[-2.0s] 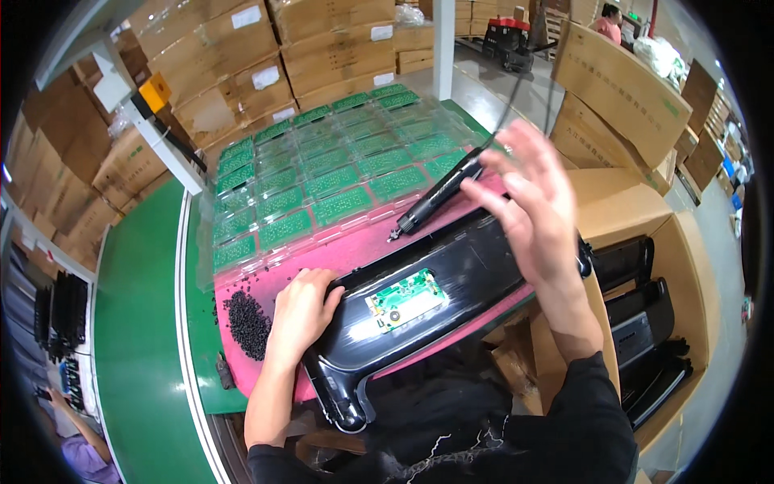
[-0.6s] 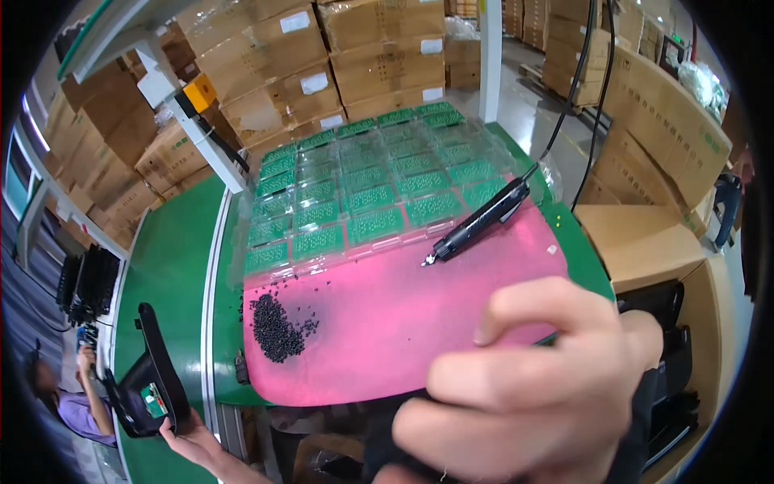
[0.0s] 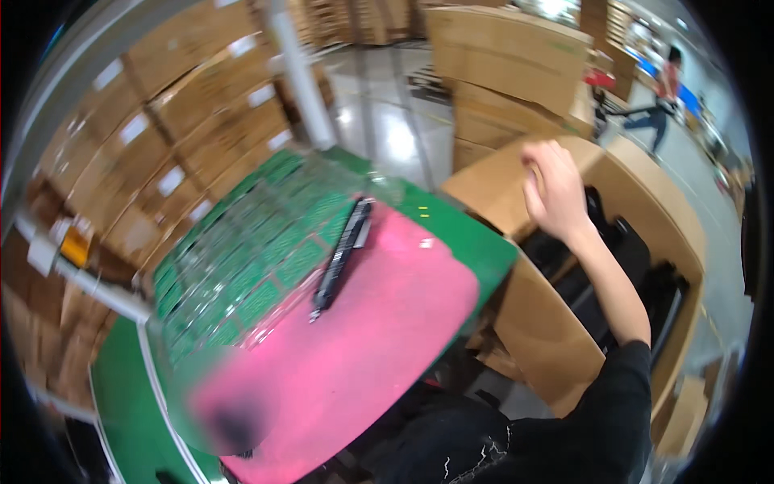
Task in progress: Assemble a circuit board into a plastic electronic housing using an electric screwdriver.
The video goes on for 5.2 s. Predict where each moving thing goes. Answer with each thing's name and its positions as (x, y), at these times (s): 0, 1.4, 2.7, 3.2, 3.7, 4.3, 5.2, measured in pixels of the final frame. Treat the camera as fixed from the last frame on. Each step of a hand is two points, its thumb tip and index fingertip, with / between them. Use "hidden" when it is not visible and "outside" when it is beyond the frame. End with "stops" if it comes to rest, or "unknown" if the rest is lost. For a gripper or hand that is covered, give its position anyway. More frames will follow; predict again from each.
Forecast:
black plastic housing: hidden (616, 170) (364, 362) stops
green circuit board: hidden hidden (287, 169) (213, 207) (313, 389) (358, 400) (339, 370)
left hand: outside (380, 430)/(345, 397) (299, 376)/(292, 353) (274, 370)/(232, 344) (309, 413)/(320, 392) (346, 442)/(329, 389) (329, 412)/(307, 376)
right hand: (533, 178)/(527, 156) (662, 121)/(658, 129) (305, 176)/(301, 170) (268, 235)/(241, 199) (354, 381)/(303, 339) (389, 363)/(384, 359) (377, 365)/(343, 335)

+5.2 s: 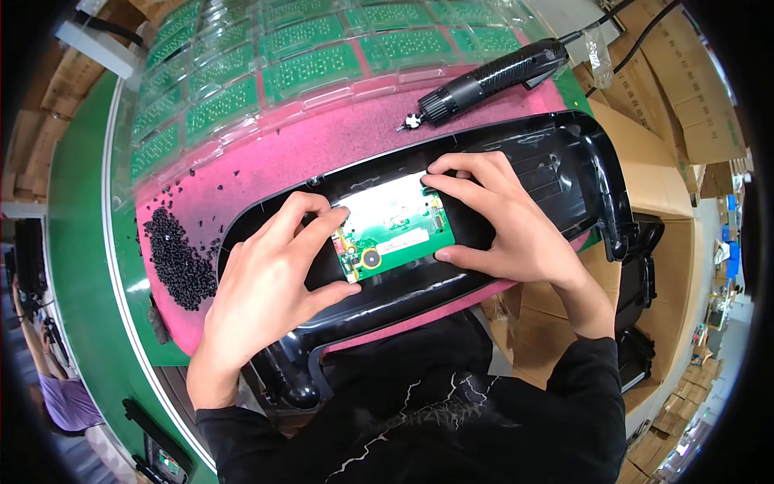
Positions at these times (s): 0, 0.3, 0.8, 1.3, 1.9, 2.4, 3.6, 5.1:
black electric screwdriver: (492, 81) (492, 81) (492, 79) (485, 20) (497, 191) (528, 327) (589, 181) (415, 476)
left hand: (346, 287)/(341, 217) (343, 294)/(341, 215) (347, 291)/(344, 205) (360, 276)/(340, 194) (362, 284)/(350, 273) (357, 263)/(350, 251) (362, 278)/(344, 257) (362, 283)/(359, 273)
right hand: (450, 249)/(433, 182) (451, 252)/(433, 181) (534, 65)/(530, 37) outside unknown

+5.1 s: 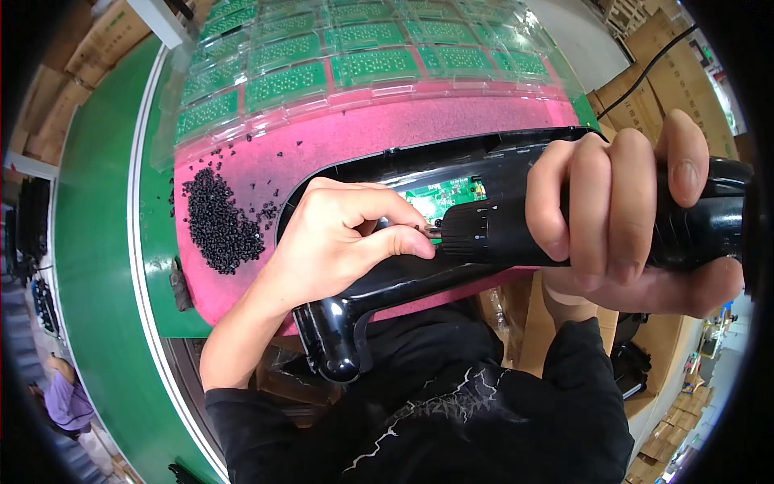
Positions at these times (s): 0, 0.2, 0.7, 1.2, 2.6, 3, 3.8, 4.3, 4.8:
black electric screwdriver: (599, 218) (594, 207) (582, 199) (573, 161) (579, 176) (564, 187) (583, 232) (628, 201) (606, 177)
left hand: (426, 242)/(422, 235) (422, 229)/(420, 219) (414, 221)/(422, 201) (376, 172)/(372, 164) (412, 231)/(408, 209) (399, 200)/(405, 180) (414, 238)/(435, 198) (416, 248)/(428, 191) (401, 258)/(420, 211)
right hand: (702, 336)/(680, 204) (710, 321)/(683, 168) (700, 322)/(649, 163) (663, 209)/(527, 96) (693, 228)/(566, 118) (558, 263)/(475, 164) (652, 373)/(590, 205) (688, 258)/(613, 156) (621, 194)/(555, 138)

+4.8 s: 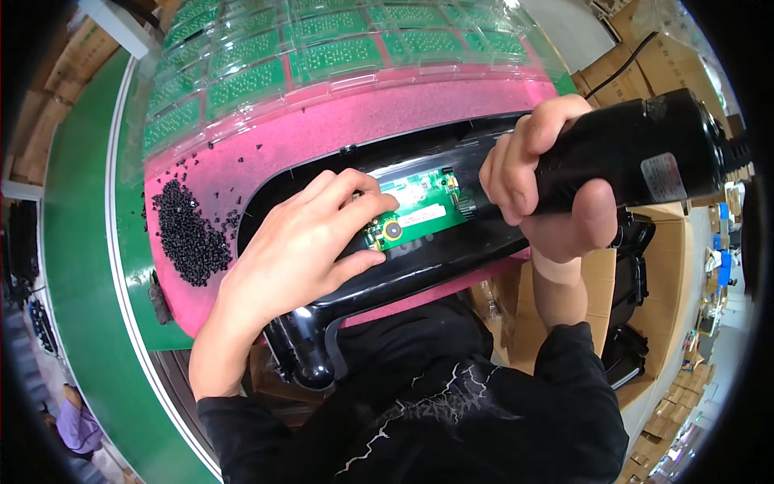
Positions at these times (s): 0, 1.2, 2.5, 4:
black plastic housing: (423, 211) (442, 204) (121, 413) (121, 413)
black electric screwdriver: (593, 163) (505, 77) stops
left hand: (371, 259)/(387, 208) (315, 175)/(309, 146) (108, 377)/(102, 375) (577, 333)/(618, 248)
right hand: (609, 190)/(528, 123) (605, 338)/(607, 319) (632, 217)/(643, 218) unknown

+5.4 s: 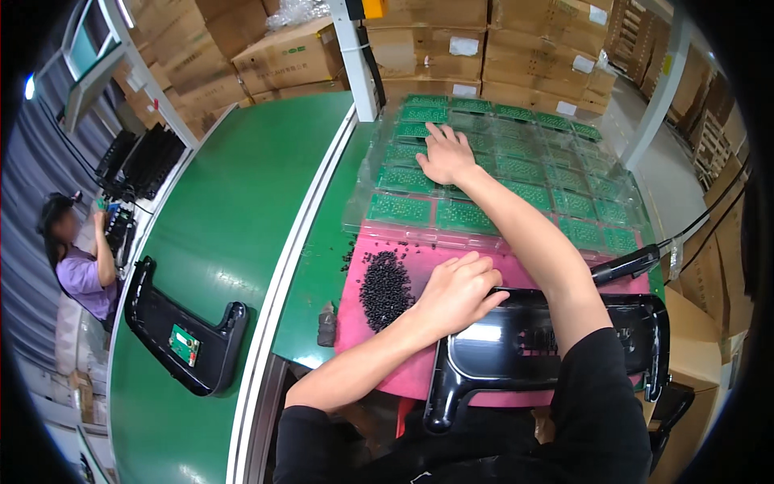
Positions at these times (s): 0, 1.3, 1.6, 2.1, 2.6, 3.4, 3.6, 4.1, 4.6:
green circuit board: (414, 129) (492, 415) (521, 405) (535, 356) (529, 358) (527, 335) stops
left hand: (502, 294)/(492, 284) (473, 407)/(497, 407) (483, 408)/(515, 375) (502, 340)/(505, 353) (511, 338)/(499, 347) (491, 359)/(511, 309) (488, 359)/(509, 311) (487, 358)/(509, 311) (497, 351)/(514, 299)
right hand: (420, 158)/(428, 137) (524, 416)/(534, 394) (563, 381)/(561, 378) (572, 342)/(569, 365) (571, 351)/(564, 359) (553, 358)/(567, 318) (552, 356)/(565, 317) (551, 357)/(563, 317) (562, 358)/(574, 302)

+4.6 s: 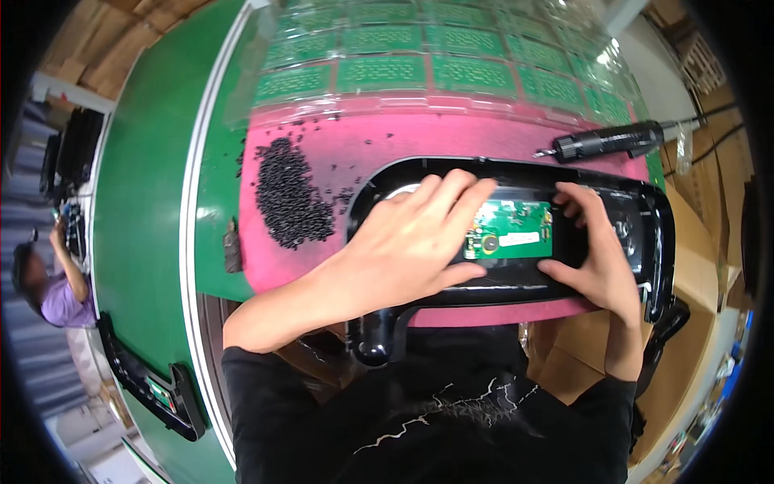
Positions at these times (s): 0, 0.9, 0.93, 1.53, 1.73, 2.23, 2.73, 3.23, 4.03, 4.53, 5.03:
black electric screwdriver: (607, 142) (615, 107) (620, 110) (639, 205) (651, 245) (645, 284) (677, 224) (668, 209) (664, 215) (629, 287) (617, 199)
left hand: (464, 257)/(481, 184) (335, 191)/(344, 176) (333, 189)/(342, 174) (456, 224)/(470, 212) (458, 223)/(469, 213) (465, 239)/(485, 215) (442, 215)/(472, 194) (455, 222)/(481, 206) (426, 237)/(466, 219) (476, 263)/(494, 221) (469, 237)/(470, 207)
right hand: (553, 262)/(565, 189) (632, 90)/(621, 68) (646, 90)/(627, 63) (734, 218)/(691, 109) unknown

